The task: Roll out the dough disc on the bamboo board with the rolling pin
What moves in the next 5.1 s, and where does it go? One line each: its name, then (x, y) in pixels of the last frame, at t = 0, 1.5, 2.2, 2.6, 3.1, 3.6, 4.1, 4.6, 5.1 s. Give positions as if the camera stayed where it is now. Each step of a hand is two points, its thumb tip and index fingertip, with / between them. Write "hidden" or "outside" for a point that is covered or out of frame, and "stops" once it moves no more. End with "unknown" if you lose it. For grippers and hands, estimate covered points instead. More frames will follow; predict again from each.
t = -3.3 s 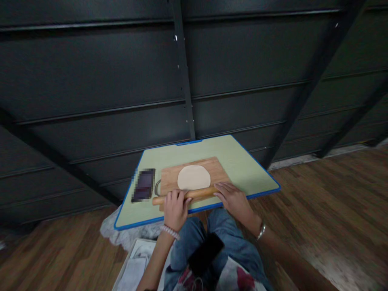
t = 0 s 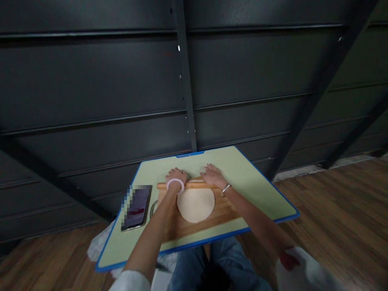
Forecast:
wooden rolling pin: (193, 184) (186, 203) (193, 195) (195, 190) (193, 187) (193, 184) (194, 186) (194, 191) (195, 200)
left hand: (183, 172)/(178, 173) (175, 192)/(179, 187) (188, 181)/(188, 181) (192, 177)/(190, 180) (193, 175)/(191, 179) (194, 173)/(192, 179) (195, 176)/(192, 175) (195, 185)/(193, 181) (196, 198)/(191, 188)
right hand: (201, 172)/(204, 169) (199, 219)/(198, 203) (198, 204)/(204, 188) (202, 197)/(202, 182) (204, 191)/(200, 180) (203, 177)/(202, 174) (208, 179)/(205, 175) (213, 192)/(210, 183) (211, 216)/(211, 200)

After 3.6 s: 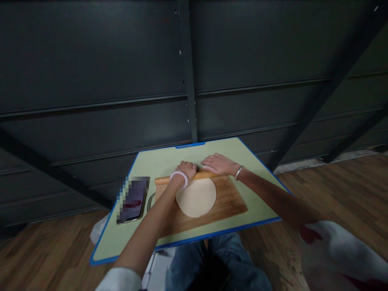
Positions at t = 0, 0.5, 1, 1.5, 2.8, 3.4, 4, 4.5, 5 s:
wooden rolling pin: (193, 176) (194, 178) (194, 184) (196, 194) (191, 183) (190, 178) (190, 187) (196, 206) (195, 202)
left hand: (194, 165)/(192, 171) (195, 168)/(192, 167) (196, 178)/(194, 174) (197, 191)/(191, 181) (208, 177)/(205, 171) (202, 165)/(201, 167) (206, 174)/(200, 170) (215, 209)/(207, 191) (192, 222)/(190, 203)
right hand: (204, 169)/(203, 166) (209, 172)/(206, 168) (215, 186)/(211, 176) (212, 211)/(213, 194) (210, 173)/(208, 171) (204, 162)/(204, 162) (209, 172)/(209, 163) (219, 190)/(214, 178) (206, 173)/(202, 164)

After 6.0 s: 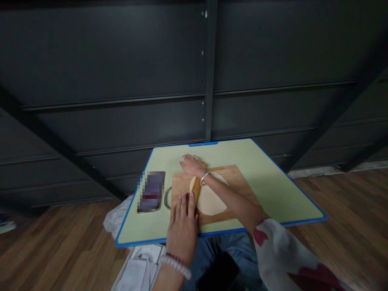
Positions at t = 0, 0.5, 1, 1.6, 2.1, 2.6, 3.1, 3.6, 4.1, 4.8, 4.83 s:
wooden rolling pin: (193, 195) (203, 198) (212, 202) (209, 198) (206, 179) (207, 182) (212, 201) (213, 207) (206, 183) (205, 178) (206, 179)
left hand: (193, 213)/(193, 195) (206, 216)/(203, 197) (215, 220)/(211, 200) (206, 199)/(199, 183) (202, 162)/(197, 161) (199, 170)/(197, 163) (203, 205)/(197, 187) (209, 222)/(199, 197) (206, 174)/(203, 169) (208, 170)/(207, 167) (209, 172)/(208, 168)
right hand: (181, 161)/(182, 160) (199, 168)/(197, 163) (227, 176)/(222, 170) (227, 197)/(228, 182) (215, 163)/(215, 158) (221, 169)/(219, 164) (228, 208)/(227, 192) (226, 225)/(226, 203) (211, 174)/(209, 168) unknown

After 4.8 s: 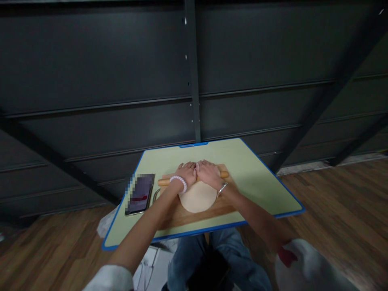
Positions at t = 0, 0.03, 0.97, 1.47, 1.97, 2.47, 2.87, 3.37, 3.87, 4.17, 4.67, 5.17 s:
wooden rolling pin: (195, 178) (195, 179) (198, 204) (195, 190) (190, 183) (187, 179) (190, 183) (194, 190) (199, 193) (202, 189) (207, 182) (210, 179)
left hand: (197, 170)/(197, 167) (198, 172)/(197, 168) (204, 227)/(205, 203) (201, 191)/(199, 180) (193, 176)/(188, 170) (190, 169)/(183, 166) (197, 176)/(190, 170) (215, 195)/(205, 178) (207, 204)/(207, 189) (201, 181)/(196, 172) (216, 170)/(212, 166) (222, 169)/(220, 164)

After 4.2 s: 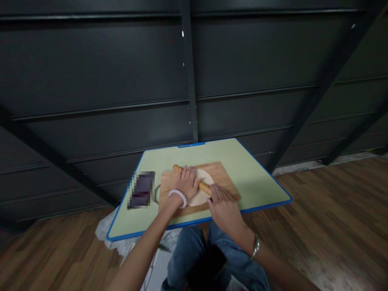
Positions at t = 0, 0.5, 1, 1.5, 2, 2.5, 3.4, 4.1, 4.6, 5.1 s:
wooden rolling pin: (199, 184) (205, 178) (207, 175) (202, 178) (199, 183) (195, 191) (197, 205) (187, 193) (179, 189) (191, 198)
left hand: (199, 177)/(194, 169) (212, 167)/(209, 164) (218, 166)/(217, 162) (206, 173)/(205, 165) (197, 181)/(197, 172) (190, 198)/(193, 187) (190, 215)/(193, 202) (182, 202)/(172, 191) (171, 197)/(162, 189) (191, 217)/(182, 201)
right hand: (210, 199)/(210, 186) (209, 194)/(213, 179) (212, 189)/(216, 177) (206, 194)/(209, 180) (205, 195)/(207, 182) (214, 186)/(208, 181) (214, 191)/(207, 188) (183, 176)/(179, 172) (166, 172)/(168, 170) (194, 181)/(187, 174)

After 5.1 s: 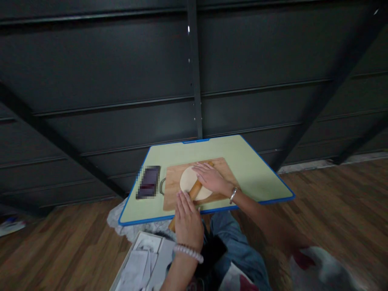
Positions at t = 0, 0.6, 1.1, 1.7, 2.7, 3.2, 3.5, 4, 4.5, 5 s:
wooden rolling pin: (195, 191) (195, 190) (190, 180) (190, 181) (192, 180) (194, 172) (196, 168) (196, 169) (191, 180) (195, 180)
left hand: (195, 209)/(186, 193) (196, 203)/(182, 189) (182, 180)/(173, 173) (181, 182)/(175, 171) (188, 178)/(181, 171) (192, 160)/(190, 160) (197, 155)/(196, 157) (193, 157)/(193, 153) (188, 177)/(186, 167) (194, 180)/(195, 168)
right hand: (198, 175)/(192, 169) (202, 180)/(195, 173) (190, 170)/(188, 164) (192, 171)/(193, 166) (199, 177)/(196, 167) (198, 169)/(198, 160) (199, 164)/(200, 157) (202, 162)/(203, 162) (196, 187)/(202, 176) (198, 194)/(205, 179)

